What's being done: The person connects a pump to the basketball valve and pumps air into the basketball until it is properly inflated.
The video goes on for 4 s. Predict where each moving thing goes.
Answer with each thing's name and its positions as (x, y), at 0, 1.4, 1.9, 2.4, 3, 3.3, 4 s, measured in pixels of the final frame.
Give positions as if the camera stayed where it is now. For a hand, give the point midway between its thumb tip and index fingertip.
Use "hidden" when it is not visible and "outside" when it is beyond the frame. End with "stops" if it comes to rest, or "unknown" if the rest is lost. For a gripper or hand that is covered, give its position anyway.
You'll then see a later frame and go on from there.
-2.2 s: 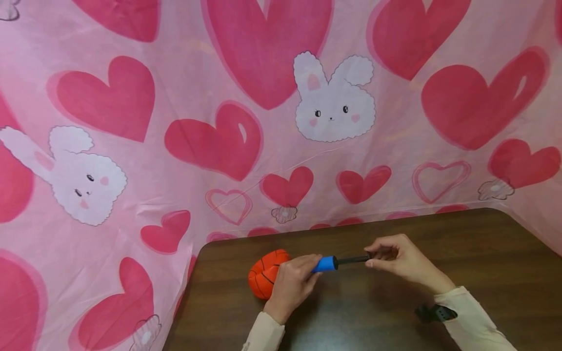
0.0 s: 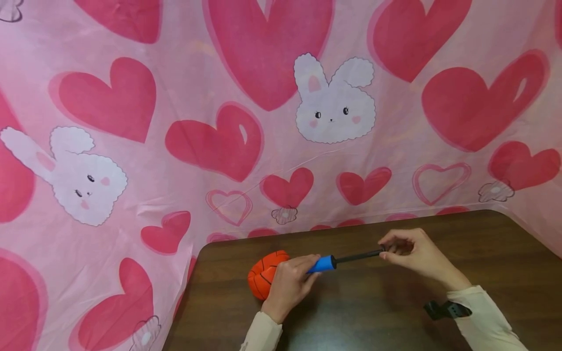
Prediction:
right hand: (383, 255) (347, 270) (349, 272) (371, 258) (378, 251) (361, 259) (347, 272)

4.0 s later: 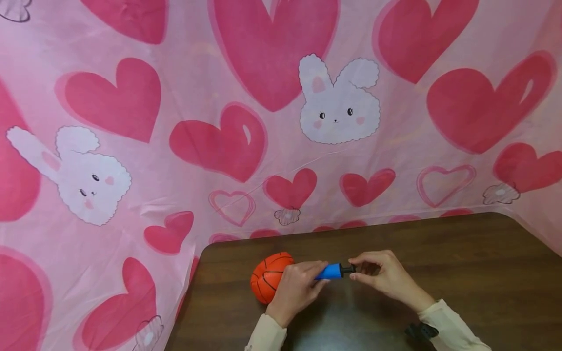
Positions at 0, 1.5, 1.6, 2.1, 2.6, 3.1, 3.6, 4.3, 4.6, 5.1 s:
blue and black hand pump: (331, 272) (323, 263) (322, 263) (326, 265) (332, 272) (332, 272) (332, 272) (326, 265) stops
left hand: (331, 277) (321, 269) (320, 268) (326, 271) (331, 277) (330, 276) (331, 277) (324, 270) stops
right hand: (351, 274) (381, 256) (381, 255) (360, 263) (351, 275) (351, 276) (356, 274) (384, 255) (384, 256) (367, 266)

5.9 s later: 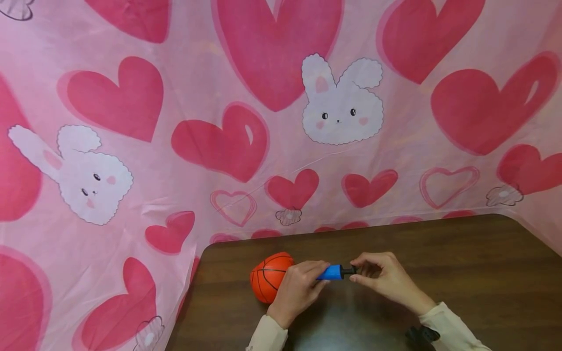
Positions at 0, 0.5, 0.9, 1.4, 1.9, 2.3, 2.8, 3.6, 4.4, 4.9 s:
blue and black hand pump: (332, 272) (333, 272) (330, 270) (322, 263) (323, 264) (326, 268) (326, 270) (330, 270) (328, 268) (326, 267)
left hand: (332, 278) (333, 278) (329, 275) (322, 268) (324, 269) (325, 273) (327, 275) (331, 275) (329, 273) (326, 272)
right hand: (352, 275) (353, 276) (362, 271) (381, 256) (381, 255) (364, 264) (344, 269) (351, 268) (384, 253) (381, 253)

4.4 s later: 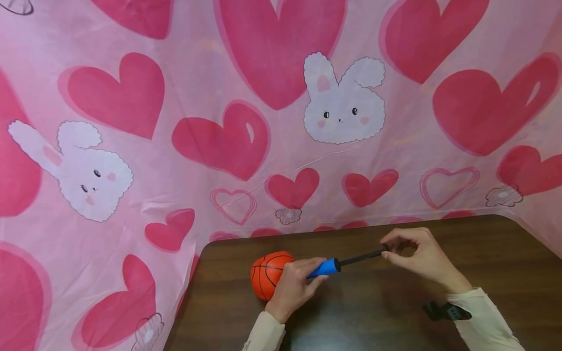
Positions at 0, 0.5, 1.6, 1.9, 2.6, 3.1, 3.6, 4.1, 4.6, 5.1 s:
right hand: (384, 253) (381, 253) (345, 269) (346, 269) (375, 253) (378, 249) (346, 267) (344, 268) (346, 270) (367, 258)

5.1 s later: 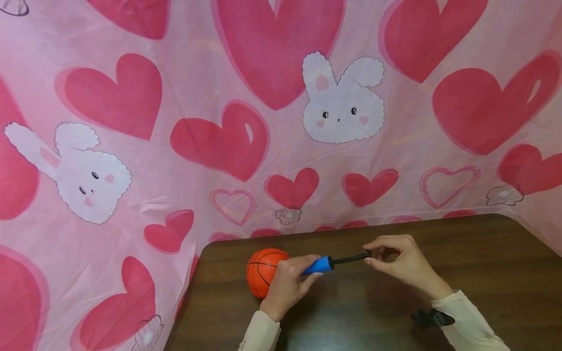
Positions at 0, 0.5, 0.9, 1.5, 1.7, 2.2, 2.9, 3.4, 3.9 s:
right hand: (367, 258) (377, 252) (367, 255) (344, 270) (343, 269) (344, 272) (374, 254) (376, 251) (357, 259)

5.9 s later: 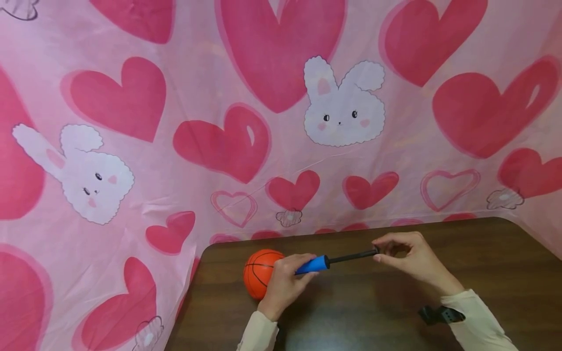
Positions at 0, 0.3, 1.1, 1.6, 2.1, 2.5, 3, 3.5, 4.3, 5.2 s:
blue and black hand pump: (318, 263) (318, 264) (325, 271) (325, 271) (316, 263) (316, 263) (320, 267) (325, 273) (326, 272) (319, 266)
left hand: (318, 268) (319, 269) (326, 275) (325, 275) (316, 268) (316, 268) (322, 271) (328, 277) (327, 275) (321, 270)
right hand: (377, 254) (370, 257) (344, 272) (347, 274) (370, 260) (374, 259) (359, 263) (344, 273) (348, 273) (377, 256)

